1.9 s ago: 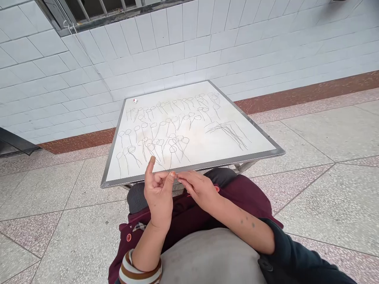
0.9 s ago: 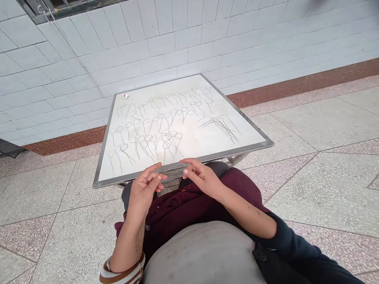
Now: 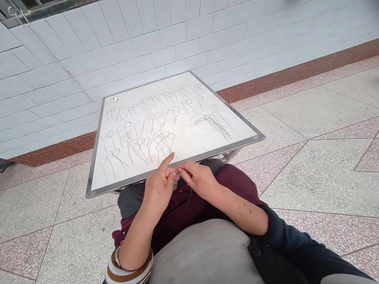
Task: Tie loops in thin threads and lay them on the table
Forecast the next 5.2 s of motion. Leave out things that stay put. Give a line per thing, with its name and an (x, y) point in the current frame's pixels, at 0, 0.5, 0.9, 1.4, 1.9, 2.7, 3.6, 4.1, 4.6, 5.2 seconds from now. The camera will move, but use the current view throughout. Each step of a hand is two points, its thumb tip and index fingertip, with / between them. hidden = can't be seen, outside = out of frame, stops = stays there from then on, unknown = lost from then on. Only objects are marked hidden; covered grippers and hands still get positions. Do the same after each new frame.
thin grey thread: (184, 178) (178, 171) (174, 167) (176, 171) (177, 171) (179, 170) (176, 174) (174, 176) (173, 175) (175, 169)
left hand: (174, 174)/(174, 155) (174, 168)/(171, 152) (173, 166)/(164, 150) (175, 166)/(166, 154) (177, 168)/(165, 154) (177, 171)/(171, 157) (174, 168)/(164, 155) (174, 174)/(170, 161) (171, 173)/(165, 159) (167, 167)/(157, 153)
right hand: (181, 170)/(179, 173) (180, 169)/(176, 170) (179, 170)/(176, 169) (181, 165)/(178, 164) (180, 166)/(180, 167) (181, 167)/(181, 169) (184, 172)/(174, 170) (183, 179)/(172, 180) (182, 175)/(174, 175) (184, 172)/(182, 173)

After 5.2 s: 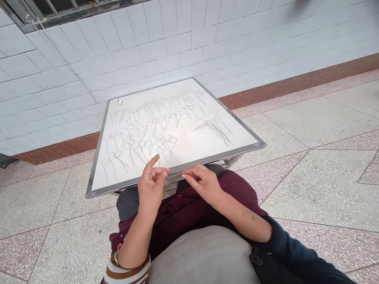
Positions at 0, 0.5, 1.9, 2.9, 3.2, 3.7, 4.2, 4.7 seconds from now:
thin grey thread: (176, 173) (181, 170) (206, 137) hidden hidden hidden hidden hidden
left hand: (169, 170)/(159, 155) (170, 169)/(162, 152) (161, 181)/(159, 176) (181, 157)/(181, 152) (180, 158)/(182, 154) (177, 160)/(178, 158) (173, 159)/(176, 156) (173, 160)/(176, 157)
right hand: (185, 176)/(183, 177) (189, 173)/(186, 173) (204, 136)/(204, 135) (190, 166)/(186, 173) (188, 169)/(182, 176) (184, 176)/(180, 182) (188, 180)/(178, 183) (185, 182)/(179, 189)

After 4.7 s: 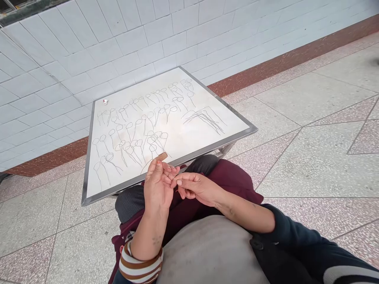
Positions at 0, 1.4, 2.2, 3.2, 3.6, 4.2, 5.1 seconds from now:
thin grey thread: (165, 138) (165, 138) (165, 138) (165, 138) (168, 139) (169, 134) (155, 139)
left hand: (162, 160)/(164, 156) (179, 172)/(179, 167) (170, 176)/(169, 171) (168, 175)/(170, 171) (163, 175)/(166, 170) (176, 159)/(174, 149) (159, 149)/(154, 142)
right hand: (176, 180)/(171, 187) (210, 132)/(209, 136) (205, 129)/(202, 127) (169, 134)/(168, 135) (172, 136)/(173, 136) (176, 131)/(173, 130) (161, 132)/(161, 131)

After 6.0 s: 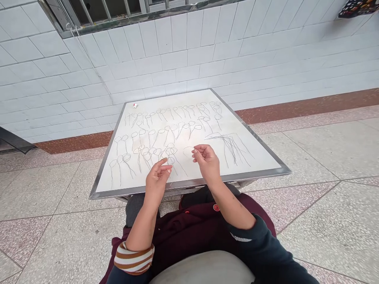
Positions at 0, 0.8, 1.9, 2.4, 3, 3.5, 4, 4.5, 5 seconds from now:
thin grey thread: (188, 153) (177, 198) (205, 205) (201, 213) (203, 210) (193, 209) (197, 219) (184, 217) (182, 215)
left hand: (169, 169)/(167, 159) (175, 184)/(173, 173) (159, 193)/(160, 178) (178, 205)/(181, 185) (165, 210)/(165, 187) (176, 203)/(169, 180) (179, 207)/(175, 186) (179, 211)/(178, 191) (179, 209)/(176, 187)
right hand: (195, 151)/(195, 150) (180, 174)/(178, 174) (187, 184)/(186, 188) (182, 203)/(180, 206) (185, 195)/(182, 199) (179, 199)/(177, 197) (181, 205)/(176, 207) (183, 208)/(179, 214) (183, 209)/(179, 210)

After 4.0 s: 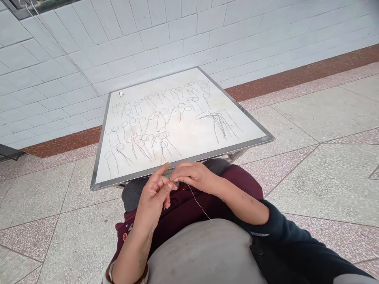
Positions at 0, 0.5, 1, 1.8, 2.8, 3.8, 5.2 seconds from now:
thin grey thread: (188, 185) (177, 186) (174, 185) (176, 180) (185, 189) (174, 181) (173, 183)
left hand: (173, 181)/(169, 165) (174, 185)/(172, 169) (174, 183)/(169, 166) (172, 184)/(166, 164) (171, 181)/(162, 160) (171, 179)/(165, 164) (172, 179)/(160, 159)
right hand: (175, 179)/(172, 182) (178, 182)/(175, 188) (178, 183)/(174, 184) (182, 177)/(178, 180) (177, 176)/(176, 174) (175, 179)/(179, 183) (174, 181)/(175, 187)

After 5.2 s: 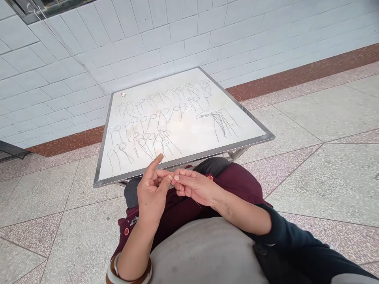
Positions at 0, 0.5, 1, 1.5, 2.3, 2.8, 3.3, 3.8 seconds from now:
thin grey thread: (173, 178) (168, 173) (169, 180) (180, 172) (186, 173) (193, 174) (202, 130) (207, 117)
left hand: (172, 174)/(161, 155) (164, 166)/(157, 152) (151, 165)/(145, 153) (164, 160)/(157, 145) (160, 169)/(160, 156) (163, 171)/(161, 155) (155, 167)/(155, 157) (184, 180)/(186, 175)
right hand: (174, 176)/(175, 182) (173, 178)/(175, 184) (188, 191)/(189, 198) (173, 167)/(170, 164) (181, 164)/(180, 160) (183, 161)/(184, 164) (203, 128)/(200, 130) (207, 117)/(204, 119)

